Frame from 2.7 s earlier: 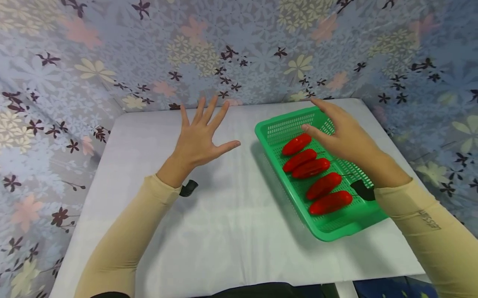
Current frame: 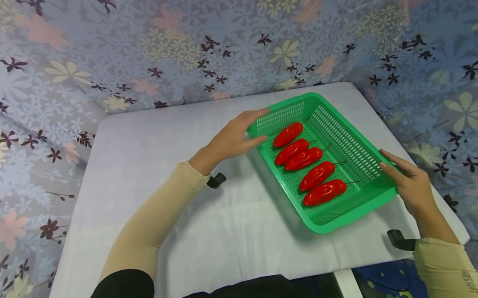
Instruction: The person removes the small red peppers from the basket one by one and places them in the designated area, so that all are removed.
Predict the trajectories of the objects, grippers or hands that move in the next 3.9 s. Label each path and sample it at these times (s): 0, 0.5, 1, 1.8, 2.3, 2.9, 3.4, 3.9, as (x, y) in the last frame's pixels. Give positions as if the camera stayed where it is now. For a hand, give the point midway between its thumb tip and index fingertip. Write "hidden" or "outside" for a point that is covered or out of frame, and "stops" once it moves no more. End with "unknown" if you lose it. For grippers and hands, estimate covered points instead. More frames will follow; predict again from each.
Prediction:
small red pepper: (288, 135) (288, 135) (288, 135) (290, 134) (290, 134) (290, 134) (289, 126) (276, 108)
left hand: (274, 125) (298, 121) (301, 123) (298, 136) (297, 138) (296, 140) (298, 133) (286, 115)

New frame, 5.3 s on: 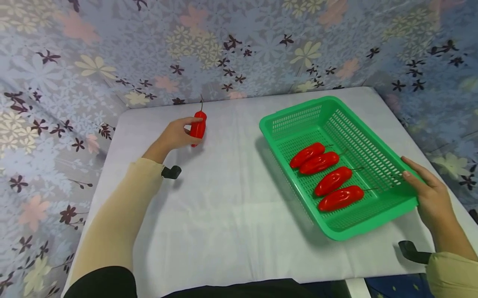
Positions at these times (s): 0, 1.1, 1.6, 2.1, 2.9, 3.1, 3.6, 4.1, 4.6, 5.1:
left hand: (209, 130) (203, 127) (215, 119) (247, 119) (308, 132) (316, 139) (324, 146) (325, 155) (321, 157) (320, 154)

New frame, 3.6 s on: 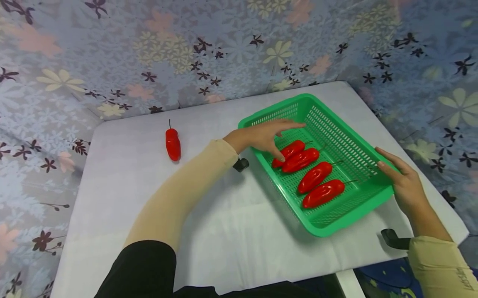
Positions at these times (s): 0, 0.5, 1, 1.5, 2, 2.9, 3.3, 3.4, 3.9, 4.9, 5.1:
small red pepper: (289, 153) (289, 153) (290, 154) (289, 150) (291, 145) (288, 126) (275, 119) (266, 118) (229, 113) (191, 135) (189, 138)
left hand: (301, 143) (303, 152) (300, 154) (299, 151) (300, 145) (299, 124) (285, 118) (277, 116) (242, 110) (204, 127) (203, 130)

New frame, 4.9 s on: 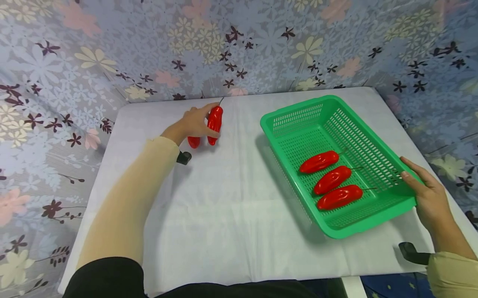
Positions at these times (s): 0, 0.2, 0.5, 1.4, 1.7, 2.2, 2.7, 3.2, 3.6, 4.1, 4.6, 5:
left hand: (226, 119) (224, 121) (221, 125) (226, 109) (241, 110) (276, 117) (308, 128) (329, 148) (334, 157) (336, 160) (335, 162) (333, 163)

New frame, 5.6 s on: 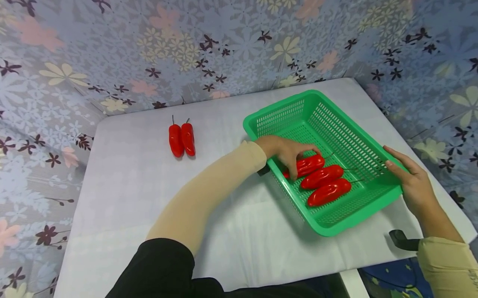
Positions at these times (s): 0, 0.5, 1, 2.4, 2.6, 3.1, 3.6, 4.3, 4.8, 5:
small red pepper: (305, 166) (307, 160) (313, 143) (270, 108) (262, 107) (226, 103) (204, 120) (200, 134) (199, 142) (200, 143)
left hand: (313, 168) (316, 159) (322, 141) (283, 103) (275, 99) (242, 94) (219, 111) (212, 126) (211, 134) (210, 132)

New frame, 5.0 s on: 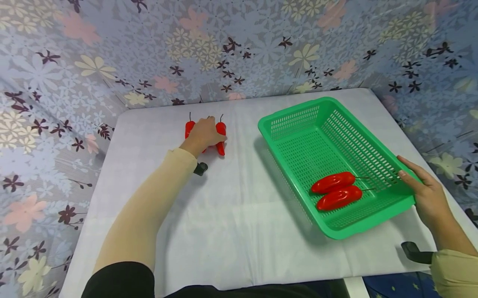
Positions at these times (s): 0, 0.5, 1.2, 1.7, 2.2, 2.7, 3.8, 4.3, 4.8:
left hand: (226, 131) (231, 113) (239, 101) (260, 103) (302, 116) (341, 153) (343, 189) (339, 192) (340, 184)

